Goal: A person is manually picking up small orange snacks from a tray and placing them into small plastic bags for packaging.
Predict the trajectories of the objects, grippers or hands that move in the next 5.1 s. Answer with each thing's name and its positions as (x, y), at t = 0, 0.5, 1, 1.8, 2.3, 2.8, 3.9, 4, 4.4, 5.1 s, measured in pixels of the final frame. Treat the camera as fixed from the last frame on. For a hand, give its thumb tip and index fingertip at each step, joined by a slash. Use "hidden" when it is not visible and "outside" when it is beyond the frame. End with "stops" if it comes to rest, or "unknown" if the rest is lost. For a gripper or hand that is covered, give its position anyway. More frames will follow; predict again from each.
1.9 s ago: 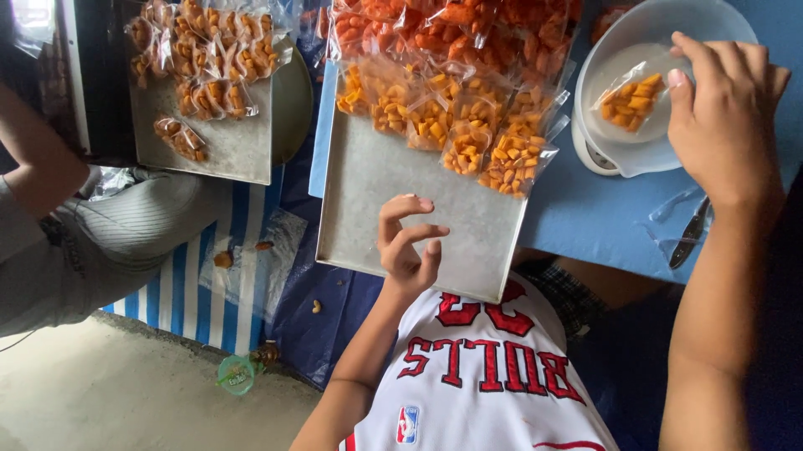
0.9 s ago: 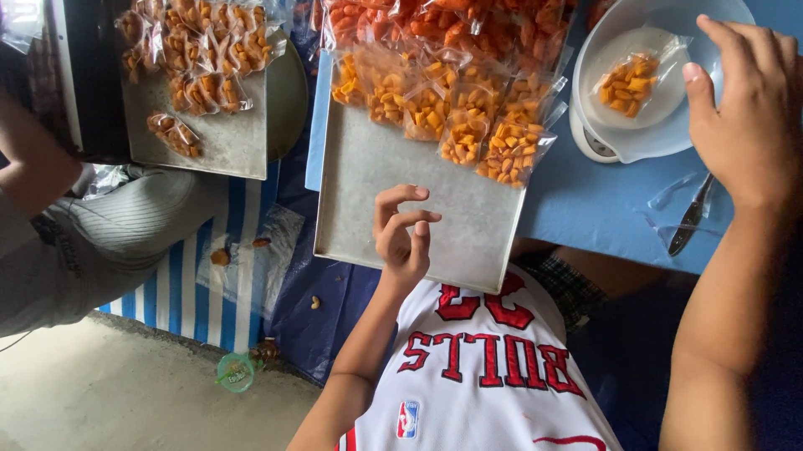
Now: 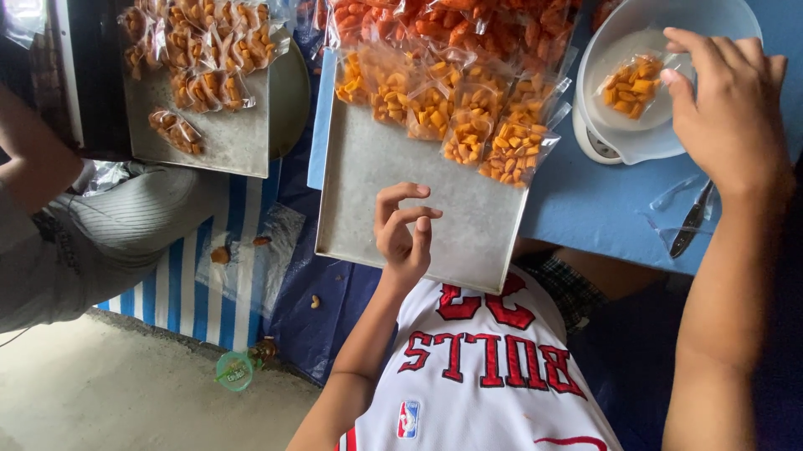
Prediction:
small clear bag of orange snacks: (632, 85) (640, 75) (529, 188) (509, 172) (505, 177) stops
small clear bag of orange snacks: hidden hidden hidden (255, 134) (255, 134) (248, 133) (418, 170) (464, 194) (556, 180) (628, 89)
left hand: (420, 216)/(435, 215) (444, 206)/(447, 191) (524, 245)/(514, 176) (510, 197)/(496, 175) (289, 183)/(288, 177) (268, 154)/(249, 141) (400, 185)/(389, 175) (459, 212)/(455, 198) (493, 232)/(489, 209) (439, 218)/(448, 218)
right hand: (669, 78)/(667, 35) (671, 64)/(665, 32) (551, 218)/(510, 202) (578, 215)/(584, 182) (611, 211)/(633, 181) (625, 205)/(649, 176) (449, 231)/(453, 183) (449, 230)/(458, 185) (581, 173)/(590, 165) (671, 67)/(692, 57)

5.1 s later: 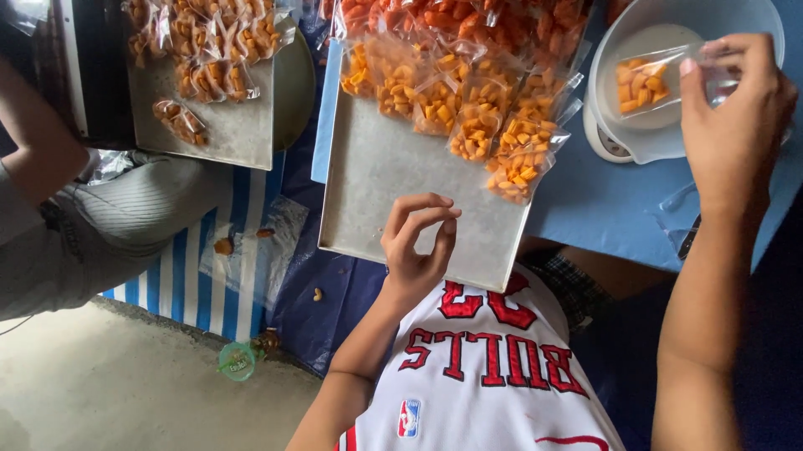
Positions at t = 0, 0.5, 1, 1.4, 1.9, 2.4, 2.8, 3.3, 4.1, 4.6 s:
small clear bag of orange snacks: (644, 84) (649, 84) (649, 84) (649, 84) (649, 84) (691, 87) (502, 220) (463, 171) stops
left hand: (444, 214)/(453, 214) (444, 211)/(454, 209) (442, 209)/(452, 207) (442, 207)/(452, 204) (437, 205)/(446, 203) (448, 207)/(447, 195) (503, 256)/(496, 193) (468, 184)/(462, 158) (276, 54)/(256, 26) (265, 43)/(257, 18)
right hand: (690, 61)/(713, 51) (714, 74)/(733, 43) (723, 79)/(737, 54) (716, 80)/(726, 52) (690, 78)/(723, 41) (738, 96)/(743, 53) (540, 235)/(479, 229) (539, 237)/(593, 223) (657, 217)/(790, 218) (671, 212)/(789, 204)

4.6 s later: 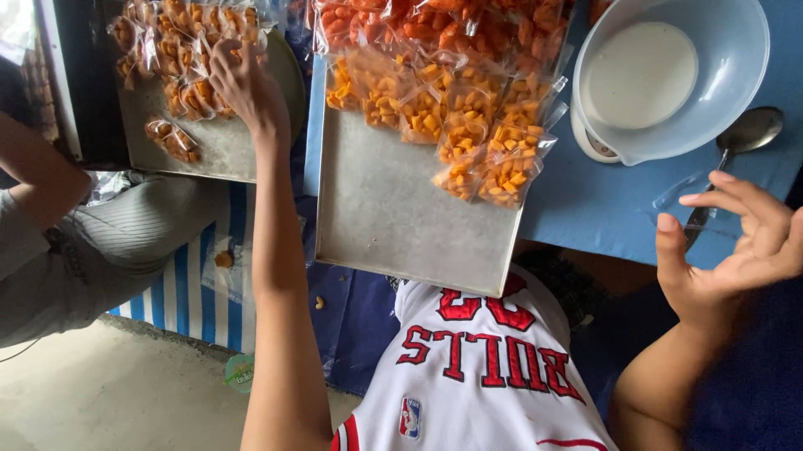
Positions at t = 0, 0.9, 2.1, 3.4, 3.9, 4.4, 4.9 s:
small clear bag of orange snacks: (250, 55) (467, 181) (666, 66) (646, 69) stops
left hand: (256, 55)/(247, 31) (424, 197)/(445, 168) (482, 231)/(473, 206) (477, 229)/(474, 209) stops
right hand: (673, 211)/(794, 203) (493, 248)/(547, 171) (683, 80)/(680, 66) (655, 107)/(666, 92) (680, 114)/(685, 85) (667, 118)/(675, 85) (664, 118)/(669, 87)

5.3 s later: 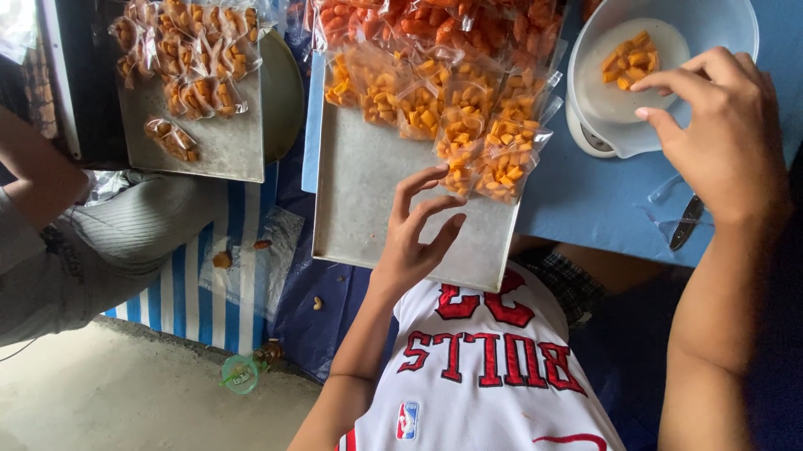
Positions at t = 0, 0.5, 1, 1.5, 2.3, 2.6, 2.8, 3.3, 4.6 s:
small clear bag of orange snacks: (630, 61) (630, 61) (631, 52) (605, 122) (399, 147) (415, 136) (415, 133) (426, 136) (422, 132)
left hand: (462, 215)/(460, 201) (458, 213)/(460, 202) (466, 217)/(473, 205) (514, 233)/(483, 163) (414, 157)/(405, 144) (418, 149)/(404, 133) (408, 141)/(392, 131) (417, 139)/(404, 133) (410, 142)/(401, 134)
right hand: (644, 112)/(640, 82) (624, 124)/(622, 91) (640, 76)/(644, 65) (605, 144)/(610, 153) (484, 213)/(506, 178) (519, 205)/(542, 174) (529, 198)/(554, 168) (528, 196)/(549, 170) (466, 162)/(467, 166)

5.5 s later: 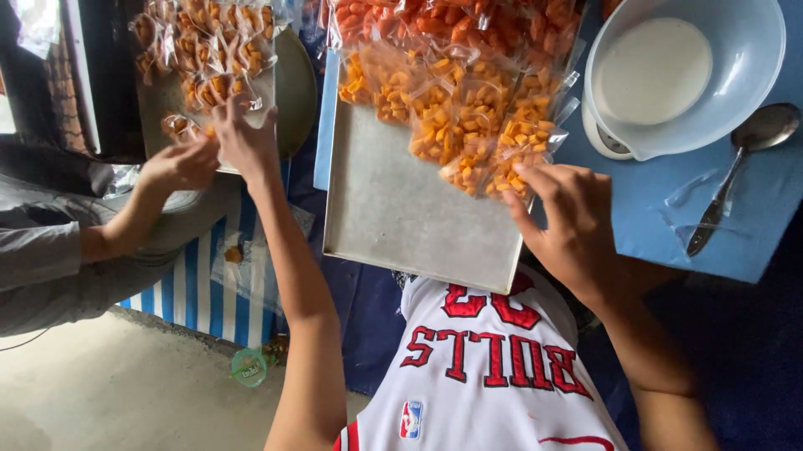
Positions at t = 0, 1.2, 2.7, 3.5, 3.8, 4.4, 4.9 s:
small clear bag of orange snacks: (240, 91) (269, 107) (657, 77) (660, 70) stops
left hand: (272, 111)/(249, 100) (280, 123)/(280, 124) (459, 210)/(455, 198) stops
right hand: (507, 194)/(517, 166) (484, 217)/(495, 183) (701, 66)/(709, 47) (733, 68)/(750, 32) (738, 66)/(752, 32) (723, 70)/(735, 31) (709, 73)/(721, 28)

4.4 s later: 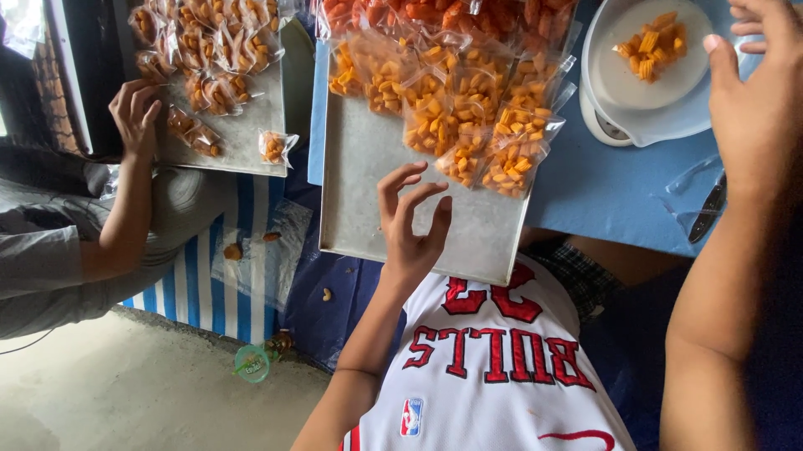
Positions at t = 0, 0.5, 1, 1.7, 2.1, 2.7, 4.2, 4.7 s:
small clear bag of orange snacks: (651, 46) (651, 46) (651, 50) (495, 190) (422, 183) (374, 103) stops
small clear bag of orange snacks: (274, 147) (274, 147) (274, 147) (274, 147) (274, 147) (274, 147) (323, 148) hidden
left hand: (443, 198)/(443, 187) (445, 197)/(443, 185) (444, 195)/(444, 184) (493, 243)/(475, 178) (428, 203)/(414, 177) (376, 126)/(364, 96) (289, 171)/(303, 169) (495, 223)/(509, 223)
right hand: (718, 45)/(730, 2) (704, 49)/(715, 0) (689, 46)/(697, 6) (512, 230)/(473, 207) (480, 231)/(438, 227) (522, 232)/(526, 194) (533, 233)/(569, 190) (511, 239)/(514, 225)

